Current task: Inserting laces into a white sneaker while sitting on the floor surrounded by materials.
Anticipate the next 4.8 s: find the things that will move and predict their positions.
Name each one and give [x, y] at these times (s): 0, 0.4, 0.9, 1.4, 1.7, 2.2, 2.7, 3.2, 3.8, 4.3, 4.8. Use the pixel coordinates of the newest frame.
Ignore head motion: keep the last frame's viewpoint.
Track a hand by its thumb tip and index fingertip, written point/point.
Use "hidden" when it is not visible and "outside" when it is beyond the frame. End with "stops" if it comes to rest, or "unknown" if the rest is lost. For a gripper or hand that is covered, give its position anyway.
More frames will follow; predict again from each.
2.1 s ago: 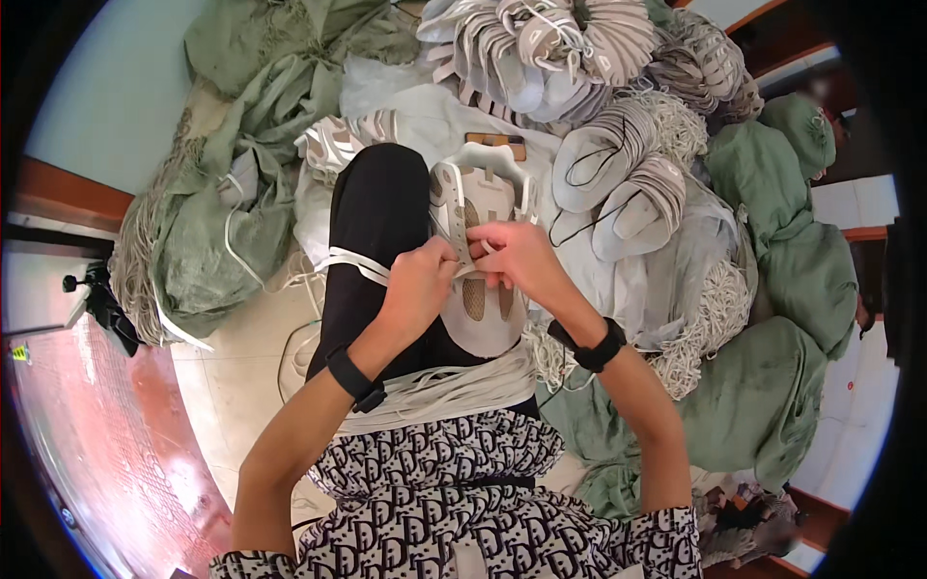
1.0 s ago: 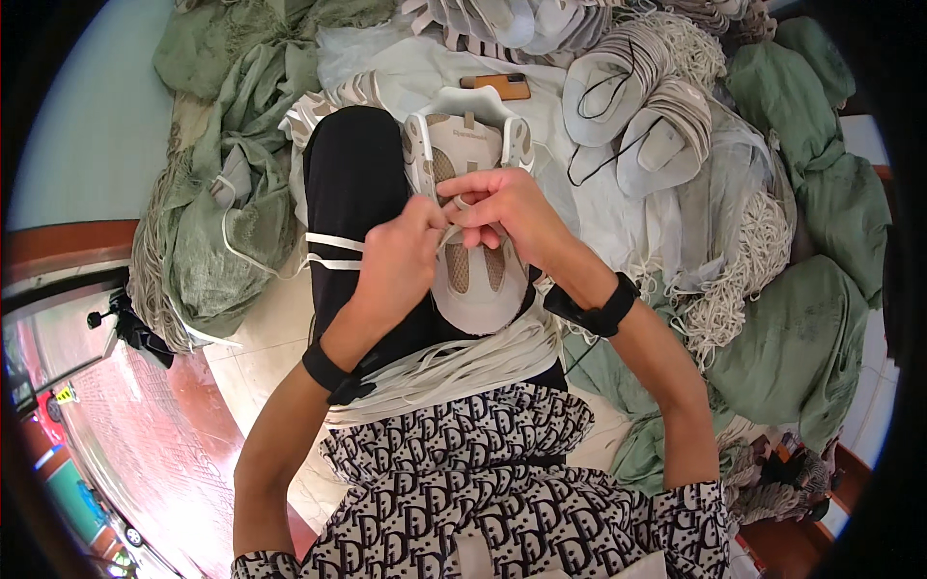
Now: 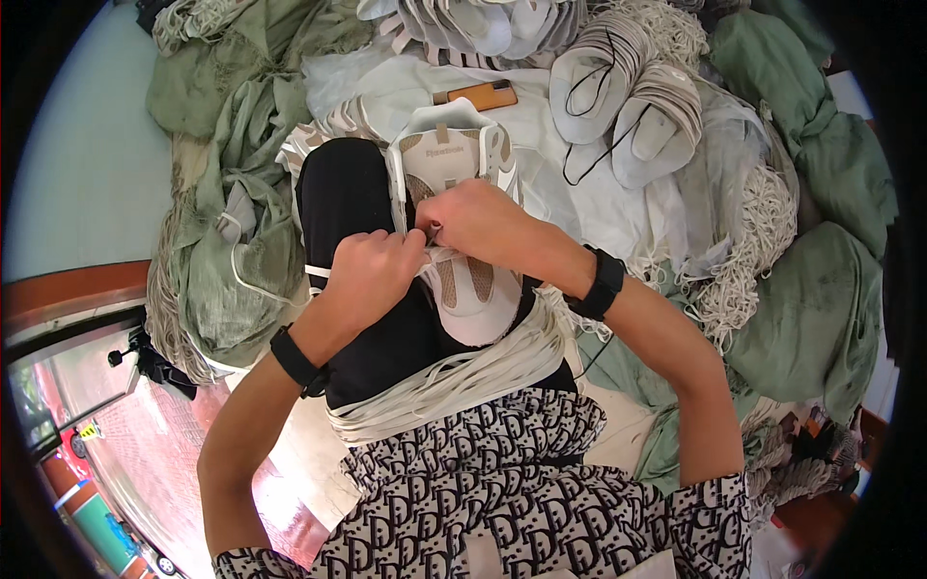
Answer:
white and beige sneaker upper: [463, 224] [464, 226] [473, 226] [471, 227] [470, 225] [471, 223] [476, 223] [479, 225] [482, 215] [477, 212] [475, 215]
flat cream shoelace: [437, 249] [449, 242] [467, 252] [488, 259] [492, 246] [498, 231] [501, 235] [497, 235] [489, 216] [472, 215] [470, 222]
left hand: [425, 258]/[408, 255] [440, 253]/[422, 242] [449, 225]/[458, 230] [483, 236]/[472, 231] [484, 236]/[476, 227] [488, 219]/[478, 225] [493, 229]/[495, 231] [491, 232]/[483, 245] [473, 200]/[480, 189] [473, 198]/[475, 170] [465, 188]/[472, 170]
right hand: [442, 231]/[431, 221] [461, 208]/[443, 198] [496, 285]/[490, 280] [501, 271]/[503, 277] [505, 249]/[508, 251] [506, 239]/[512, 242] [513, 225]/[523, 224] [515, 238]/[527, 233] [489, 233]/[488, 222] [470, 213]/[476, 202] [458, 208]/[470, 202]

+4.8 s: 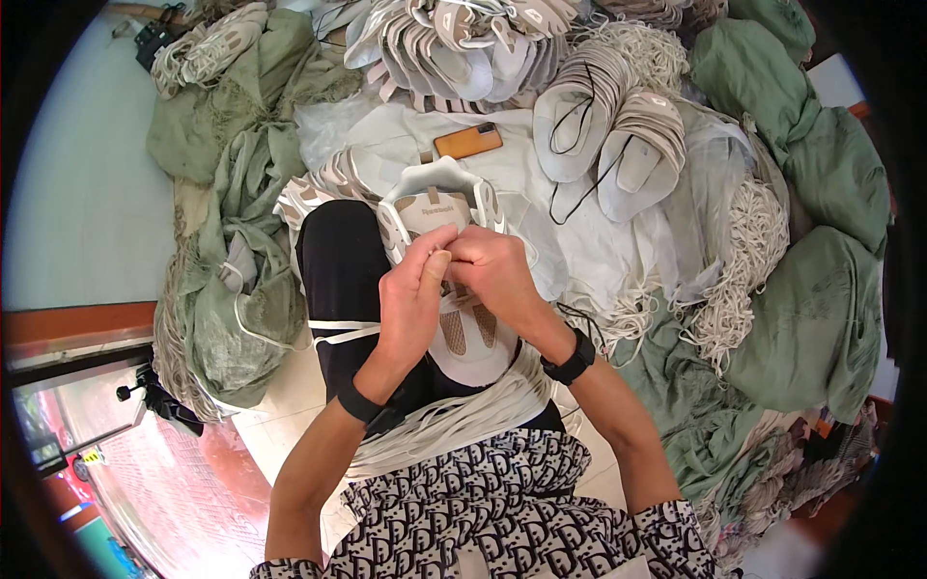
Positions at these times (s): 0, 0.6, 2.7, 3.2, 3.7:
left hand: [443, 251]/[449, 232] [447, 233]/[447, 227] [425, 303]/[431, 296] [432, 319]/[432, 314] [440, 315]/[431, 312]

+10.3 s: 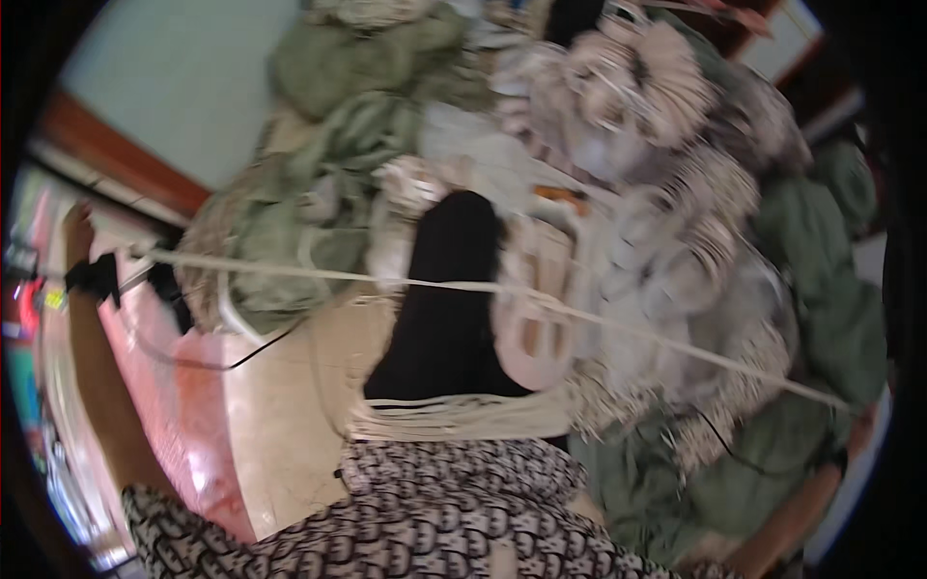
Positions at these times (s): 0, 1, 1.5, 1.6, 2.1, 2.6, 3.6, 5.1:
white and beige sneaker upper: [535, 297] [534, 295] [532, 296] [530, 295] [526, 297] [514, 296] [526, 297] [527, 301]
flat cream shoelace: [539, 298] [516, 307] [510, 325] [507, 326] [522, 313] [508, 297] [544, 303] [551, 308]
left hand: [92, 182]/[99, 182] [501, 294]/[498, 292] [492, 313]/[498, 302] [488, 308]/[491, 298] [499, 294]/[490, 292] [493, 271]/[481, 270] [547, 284]/[542, 285] [548, 293]/[544, 297]
right hand: [857, 405]/[861, 398] [533, 300]/[530, 302] [521, 333]/[517, 332] [529, 332]/[525, 329] [557, 317]/[555, 314] [531, 316]/[536, 315] [553, 305]/[556, 306] [560, 306]/[571, 298]

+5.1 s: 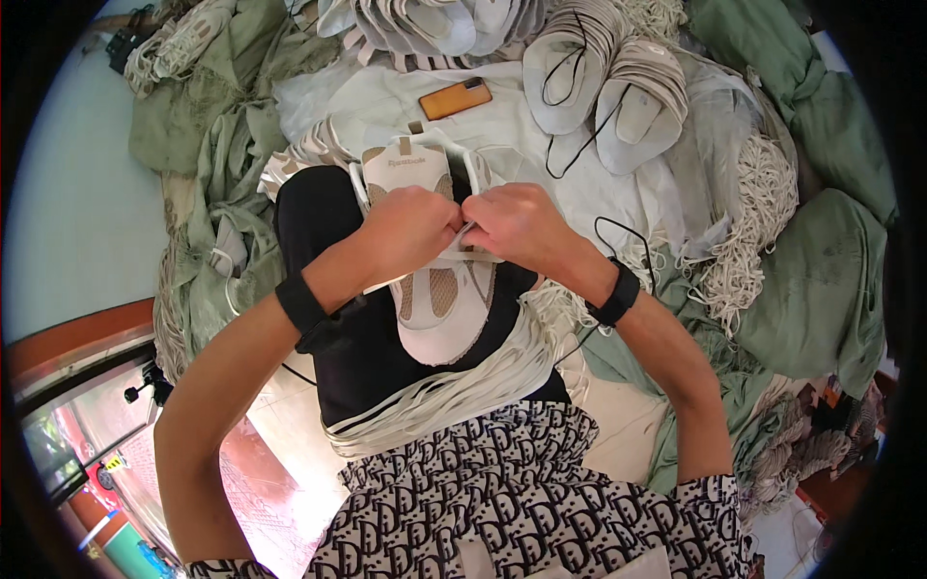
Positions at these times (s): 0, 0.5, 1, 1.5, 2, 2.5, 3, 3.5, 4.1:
white and beige sneaker upper: [432, 250] [425, 247] [416, 236] stops
flat cream shoelace: [461, 246] [403, 244] [418, 225] [415, 231] [417, 235] [430, 227] [426, 233] [424, 227] [419, 226]
left hand: [448, 230]/[448, 235] [220, 141]/[223, 130] [161, 191]/[160, 191] [308, 242]/[298, 225] [384, 245]/[387, 243] [368, 233]/[372, 223] [382, 214]/[387, 198] [380, 206]/[380, 197] [337, 205]/[340, 200]
right hand: [471, 238]/[477, 223] [437, 242]/[432, 216] [657, 41]/[647, 43] [590, 94]/[578, 79] [444, 222]/[434, 211] [519, 166]/[509, 151] [483, 221]/[472, 218] [492, 192]/[475, 188] [477, 182]/[472, 172]

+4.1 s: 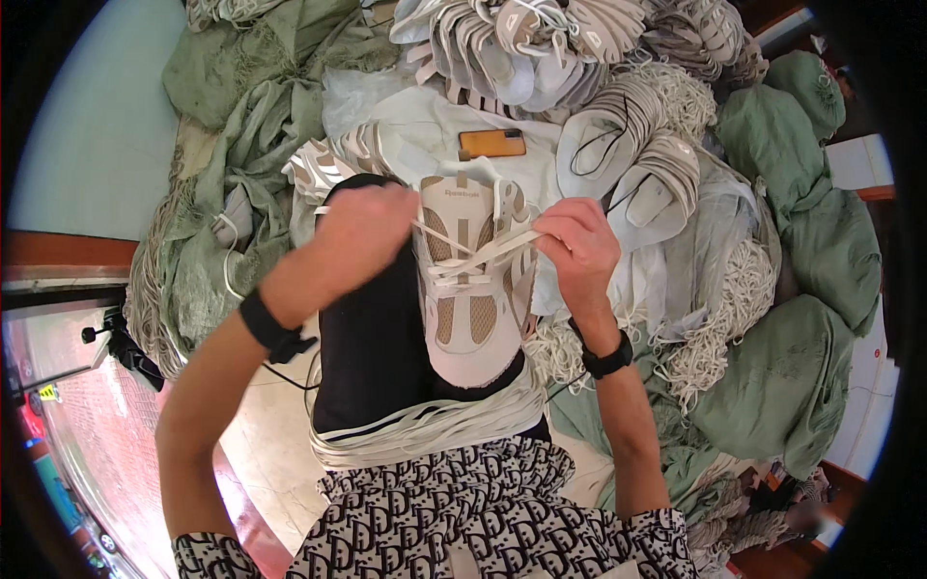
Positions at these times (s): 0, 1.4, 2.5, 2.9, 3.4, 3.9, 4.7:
flat cream shoelace: [472, 262] [450, 268] [447, 261] [467, 267] [470, 256] [467, 268] [470, 276]
left hand: [395, 217]/[401, 214] [445, 286]/[444, 275] [425, 272]/[439, 261] [455, 263]/[460, 269] [459, 269]/[456, 267] [451, 256]/[460, 260] [461, 286]/[458, 281]
right hand: [533, 238]/[536, 229] [465, 289]/[457, 274] [473, 272]/[464, 255] [488, 260]/[482, 245] [487, 274]/[468, 242] [490, 267]/[496, 261] [478, 279]/[474, 264]

